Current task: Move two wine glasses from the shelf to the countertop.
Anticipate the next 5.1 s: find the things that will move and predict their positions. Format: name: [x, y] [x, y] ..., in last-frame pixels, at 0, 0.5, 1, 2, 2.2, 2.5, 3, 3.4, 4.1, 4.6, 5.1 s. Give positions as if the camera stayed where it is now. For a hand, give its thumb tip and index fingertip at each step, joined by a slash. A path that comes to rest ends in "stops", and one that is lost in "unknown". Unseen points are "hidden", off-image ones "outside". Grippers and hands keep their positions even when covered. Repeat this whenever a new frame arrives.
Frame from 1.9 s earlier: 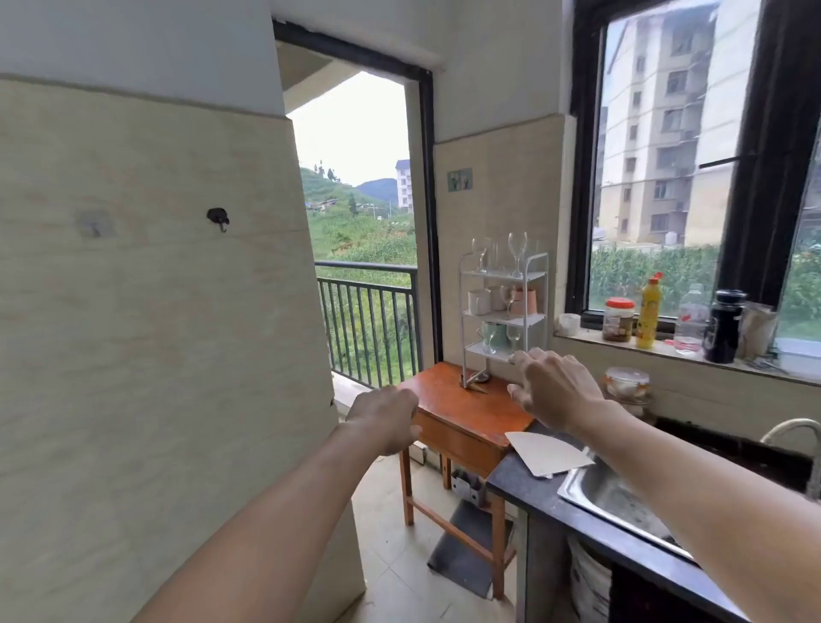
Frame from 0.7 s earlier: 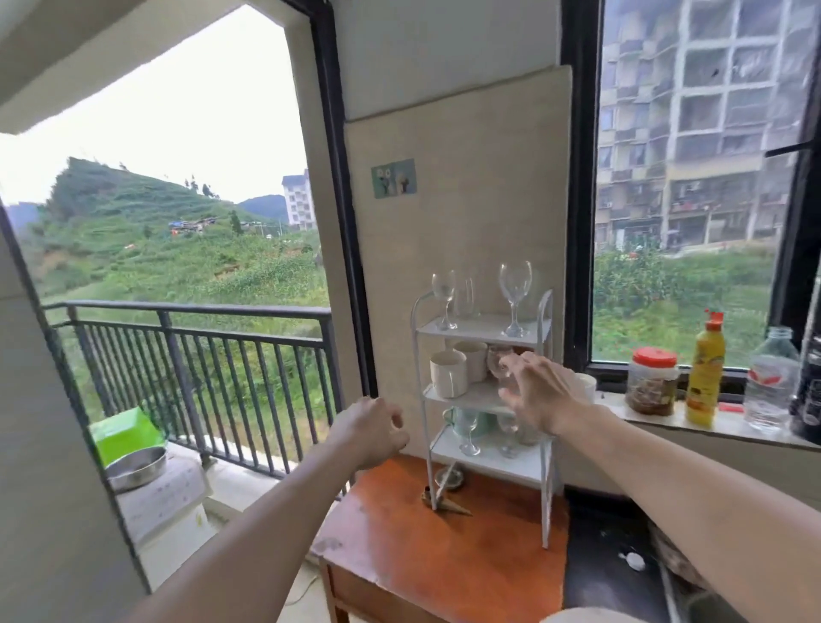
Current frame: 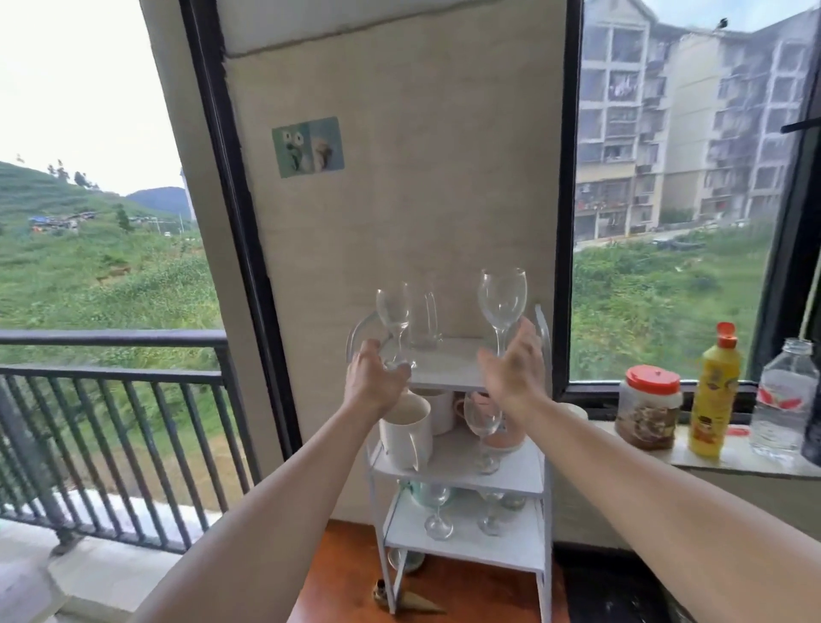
small wine glass: [395, 321] [403, 323] [483, 363] hidden hidden hidden hidden hidden hidden hidden hidden
large wine glass: [502, 311] [501, 321] [629, 394] hidden hidden hidden hidden hidden hidden hidden hidden
left hand: [408, 364]/[379, 343] [408, 339]/[407, 330] [494, 391]/[491, 365] unknown
right hand: [482, 350]/[519, 318] [482, 328]/[500, 322] [591, 406]/[619, 383] unknown

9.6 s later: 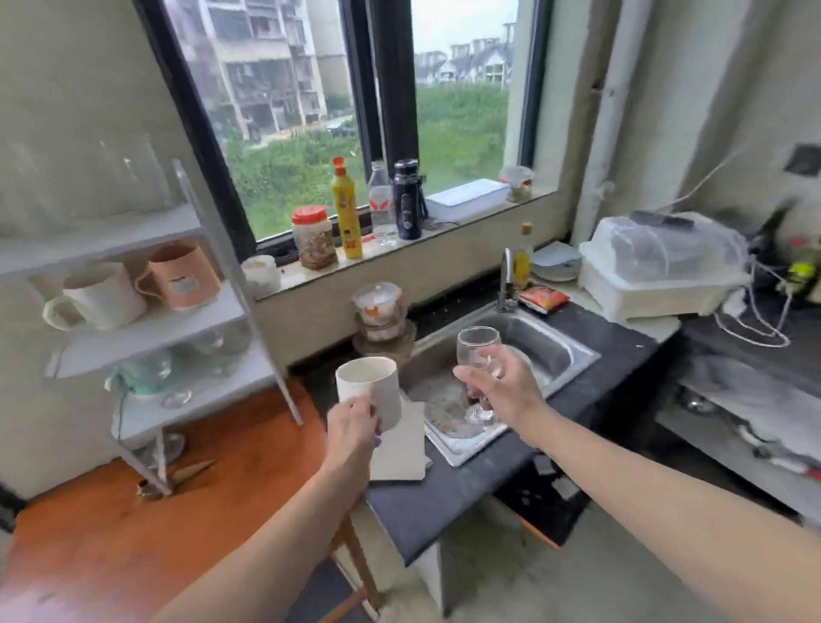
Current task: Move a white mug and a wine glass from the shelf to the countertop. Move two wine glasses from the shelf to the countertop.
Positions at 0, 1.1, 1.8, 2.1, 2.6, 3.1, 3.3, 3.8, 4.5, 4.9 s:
white mug: [369, 390] outside outside outside outside outside outside outside hidden hidden
small wine glass: [480, 370] outside outside outside outside outside outside outside hidden hidden
left hand: [367, 396]/[375, 413] outside outside outside outside outside outside outside outside [807, 520]/[786, 523]
right hand: [455, 371]/[471, 357] outside outside outside outside outside outside outside outside [810, 458]/[774, 446]

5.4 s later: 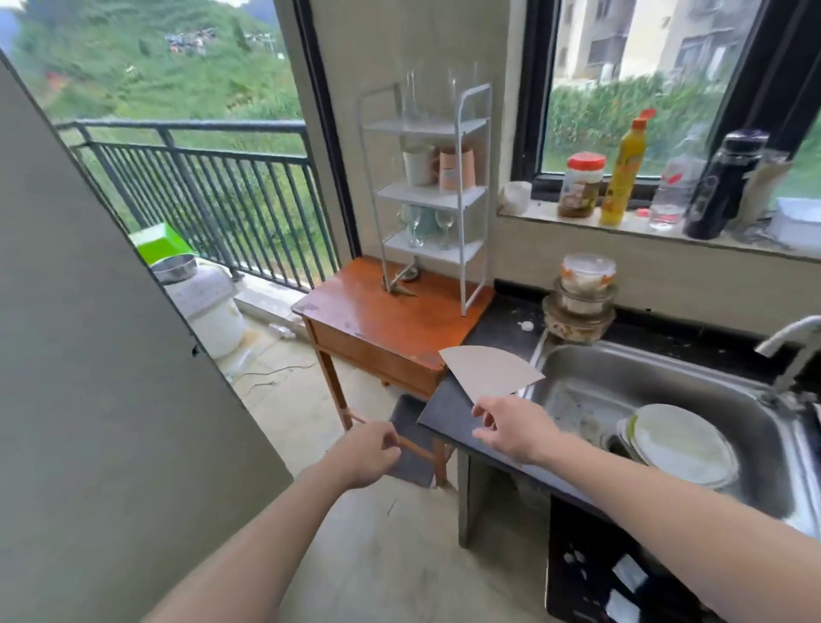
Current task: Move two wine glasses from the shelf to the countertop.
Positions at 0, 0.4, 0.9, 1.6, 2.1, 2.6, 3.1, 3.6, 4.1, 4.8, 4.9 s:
small wine glass: [410, 225] [410, 225] [410, 225] [410, 225] [406, 229] [404, 254] [506, 407] outside hidden hidden hidden
small wine glass: [445, 227] [445, 227] [445, 227] [445, 227] [434, 233] [437, 264] [536, 518] outside hidden hidden hidden
left hand: [397, 446]/[398, 448] [332, 339]/[333, 343] [363, 256]/[364, 260] [405, 229]/[404, 219] [410, 234]/[411, 225] [412, 240]/[416, 259] [525, 399]/[531, 425] outside unknown
right hand: [471, 429]/[472, 413] [386, 333]/[391, 321] [410, 245]/[416, 237] [432, 236]/[443, 233] [427, 236]/[438, 230] [432, 258]/[451, 266] [553, 496]/[573, 526] outside unknown

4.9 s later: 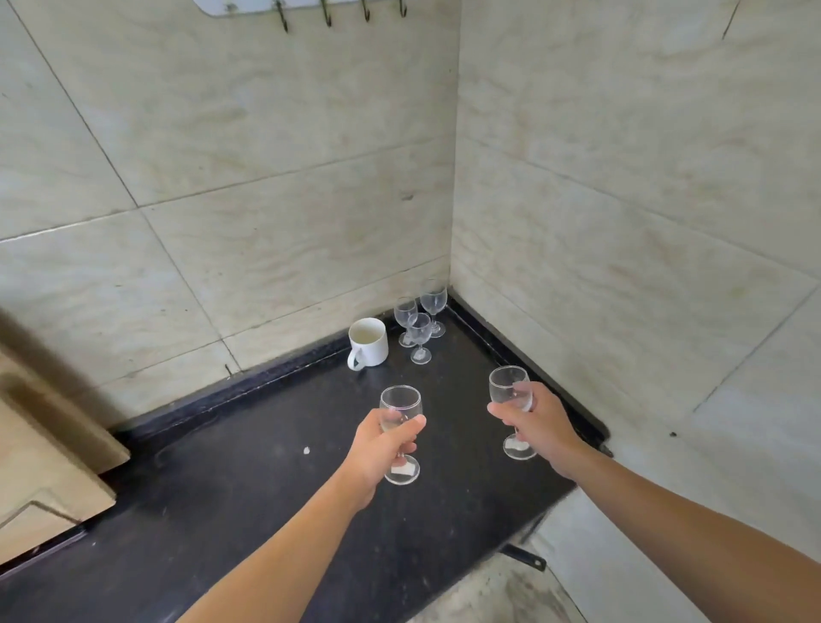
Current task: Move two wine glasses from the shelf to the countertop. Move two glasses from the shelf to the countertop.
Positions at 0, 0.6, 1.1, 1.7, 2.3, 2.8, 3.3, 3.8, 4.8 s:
small wine glass: [402, 430] [429, 359] [438, 358] stops
small wine glass: [513, 409] [467, 329] [454, 325] stops
left hand: [423, 421]/[407, 420] [447, 363]/[431, 348] [456, 361]/[437, 346] [401, 423]/[390, 424] outside unknown
right hand: [488, 407]/[507, 391] [454, 335]/[465, 317] [447, 335]/[455, 316] [449, 399]/[457, 398] outside unknown

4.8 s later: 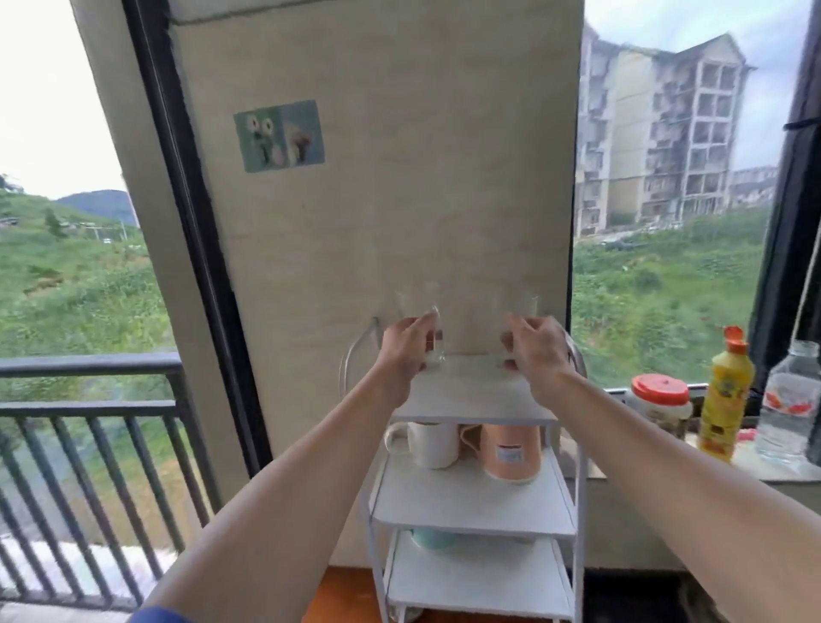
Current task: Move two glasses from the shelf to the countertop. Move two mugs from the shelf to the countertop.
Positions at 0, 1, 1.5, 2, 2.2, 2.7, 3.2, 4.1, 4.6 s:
smooth clear glass with handle: [421, 326] [619, 566] hidden hidden hidden hidden hidden hidden hidden
ribbed clear glass with handle: [516, 329] outside hidden hidden hidden hidden hidden hidden hidden
left hand: [434, 315]/[441, 329] [590, 516]/[584, 576] unknown
right hand: [509, 315]/[504, 333] outside unknown

